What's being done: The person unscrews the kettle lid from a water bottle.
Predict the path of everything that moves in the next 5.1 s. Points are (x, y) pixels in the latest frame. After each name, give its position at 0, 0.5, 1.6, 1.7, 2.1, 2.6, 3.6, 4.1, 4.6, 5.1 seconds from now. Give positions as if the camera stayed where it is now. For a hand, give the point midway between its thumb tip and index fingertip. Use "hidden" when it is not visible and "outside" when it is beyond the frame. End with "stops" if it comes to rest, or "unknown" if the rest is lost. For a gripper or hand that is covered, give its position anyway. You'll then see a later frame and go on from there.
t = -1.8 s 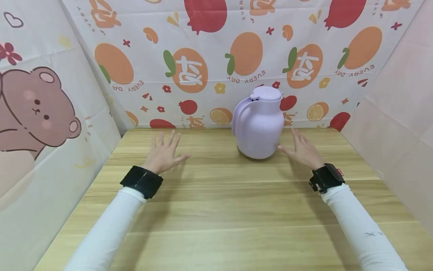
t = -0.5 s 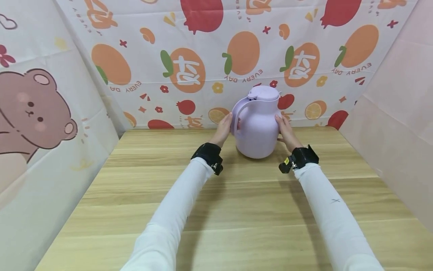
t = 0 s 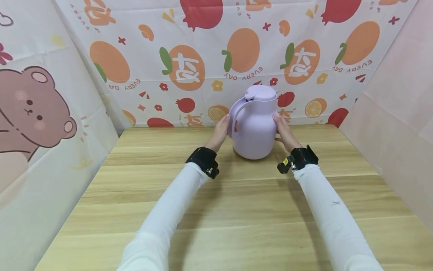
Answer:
lavender thermos kettle: (254, 132) (250, 136) (244, 146) (243, 147) (243, 150) (240, 154) (237, 162) (234, 164) stops
lavender and white kettle lid: (260, 93) (256, 96) (247, 104) (247, 105) (246, 108) (244, 113) (241, 120) (237, 122) (236, 123) (241, 127)
left hand: (221, 118) (218, 124) (219, 144) (220, 144) (221, 150) (227, 163) (231, 175) (228, 179) (205, 159) (236, 132)
right hand: (265, 114) (260, 116) (252, 122) (252, 122) (250, 123) (247, 127) (242, 136) (240, 136) (251, 148) (220, 176)

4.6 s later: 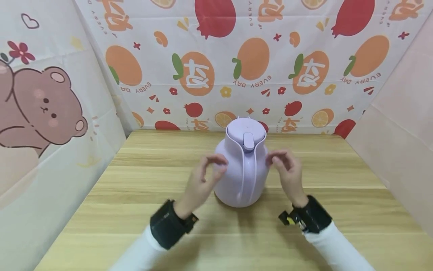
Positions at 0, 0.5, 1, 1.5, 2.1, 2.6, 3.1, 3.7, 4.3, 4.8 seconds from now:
lavender and white kettle lid: (246, 129) (250, 134) (252, 136) (252, 136) (253, 136) (258, 134) (250, 130) stops
left hand: (216, 164) (246, 139) (254, 143) (254, 143) (256, 143) (259, 139) (251, 130) (242, 135) (247, 133) (242, 131)
right hand: (260, 155) (228, 181) (230, 184) stops

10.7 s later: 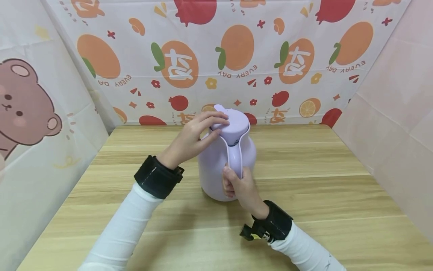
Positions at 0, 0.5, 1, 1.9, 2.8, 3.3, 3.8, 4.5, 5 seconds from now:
left hand: (213, 129) (216, 129) (212, 125) (217, 128) (225, 127) (227, 126) (229, 124) (223, 128) (225, 126)

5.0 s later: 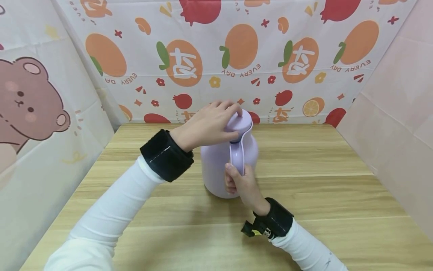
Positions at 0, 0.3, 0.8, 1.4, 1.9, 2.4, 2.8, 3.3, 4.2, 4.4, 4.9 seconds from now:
left hand: (228, 124) (228, 124) (229, 123) (216, 111) (214, 120) (218, 124) (219, 123) (218, 120) (238, 118) (243, 123) (243, 121)

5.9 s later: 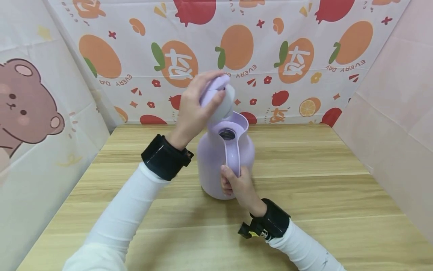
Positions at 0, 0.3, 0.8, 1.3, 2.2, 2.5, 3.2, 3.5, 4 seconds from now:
lavender and white kettle lid: (218, 98) (189, 101) (160, 124) (149, 145) (155, 170) (156, 176) stops
left hand: (212, 83) (170, 81) (133, 107) (122, 132) unknown

